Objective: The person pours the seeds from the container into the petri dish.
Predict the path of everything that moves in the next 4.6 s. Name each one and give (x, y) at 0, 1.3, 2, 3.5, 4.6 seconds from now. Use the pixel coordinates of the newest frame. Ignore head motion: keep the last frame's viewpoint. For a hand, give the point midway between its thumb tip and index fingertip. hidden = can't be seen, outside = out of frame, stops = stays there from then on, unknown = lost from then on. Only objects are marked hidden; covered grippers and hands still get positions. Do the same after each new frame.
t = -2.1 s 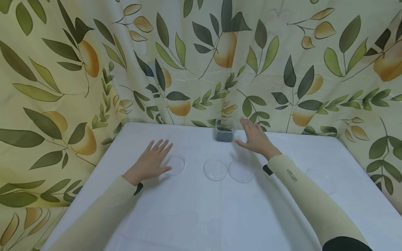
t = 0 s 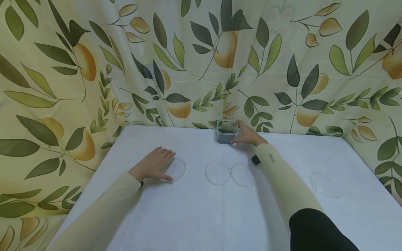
clear square plastic seed container: (227, 132) (228, 132) (225, 131) (222, 134) (217, 136)
right hand: (240, 131) (238, 131) (236, 131) (234, 132) (229, 134)

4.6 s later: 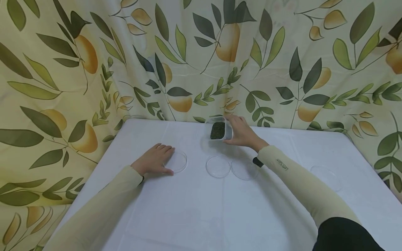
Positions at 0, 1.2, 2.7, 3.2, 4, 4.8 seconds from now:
clear square plastic seed container: (218, 130) (206, 138) (191, 141) (188, 140) (183, 142) (181, 142)
right hand: (230, 129) (216, 137) (202, 138) (200, 137) (195, 138) (193, 138)

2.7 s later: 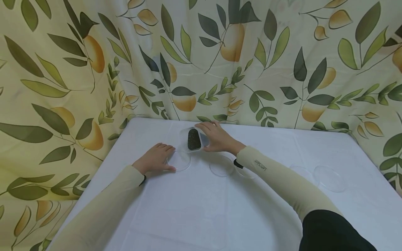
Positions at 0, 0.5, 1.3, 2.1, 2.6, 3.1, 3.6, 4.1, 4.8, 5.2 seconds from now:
clear square plastic seed container: (195, 139) (192, 139) (187, 140) stops
right hand: (206, 137) (204, 136) (199, 137) stops

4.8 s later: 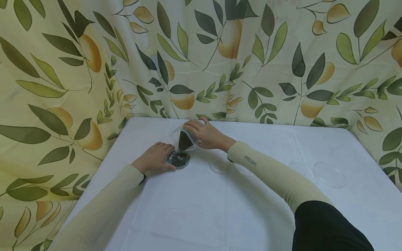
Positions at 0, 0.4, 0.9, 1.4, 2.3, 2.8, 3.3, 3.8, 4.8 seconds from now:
clear square plastic seed container: (185, 139) (185, 138) (184, 138) (184, 137) (186, 138) (185, 139) (186, 139) (187, 141) (195, 137)
right hand: (197, 134) (198, 134) (196, 134) (197, 133) (198, 134) (197, 135) (198, 136) (199, 137) (208, 135)

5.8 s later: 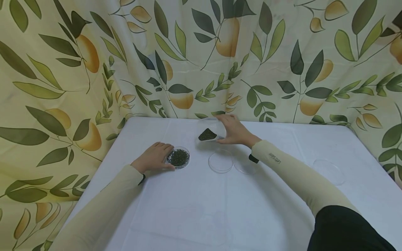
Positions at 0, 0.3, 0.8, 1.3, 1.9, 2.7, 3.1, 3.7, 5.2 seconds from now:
clear square plastic seed container: (210, 131) (214, 131) (219, 131) (223, 131) (227, 130) (230, 131) stops
right hand: (223, 129) (227, 129) (233, 129) (237, 129) (240, 128) (243, 129) (244, 129) (240, 125) (199, 142)

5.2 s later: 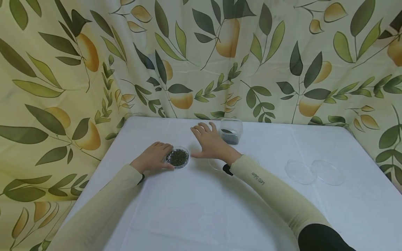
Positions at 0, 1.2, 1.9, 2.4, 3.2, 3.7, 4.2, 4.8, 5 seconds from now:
left hand: (181, 157) (181, 157) (181, 157) (181, 157) (177, 154) (165, 153) (162, 154) stops
right hand: (198, 141) (190, 154) stops

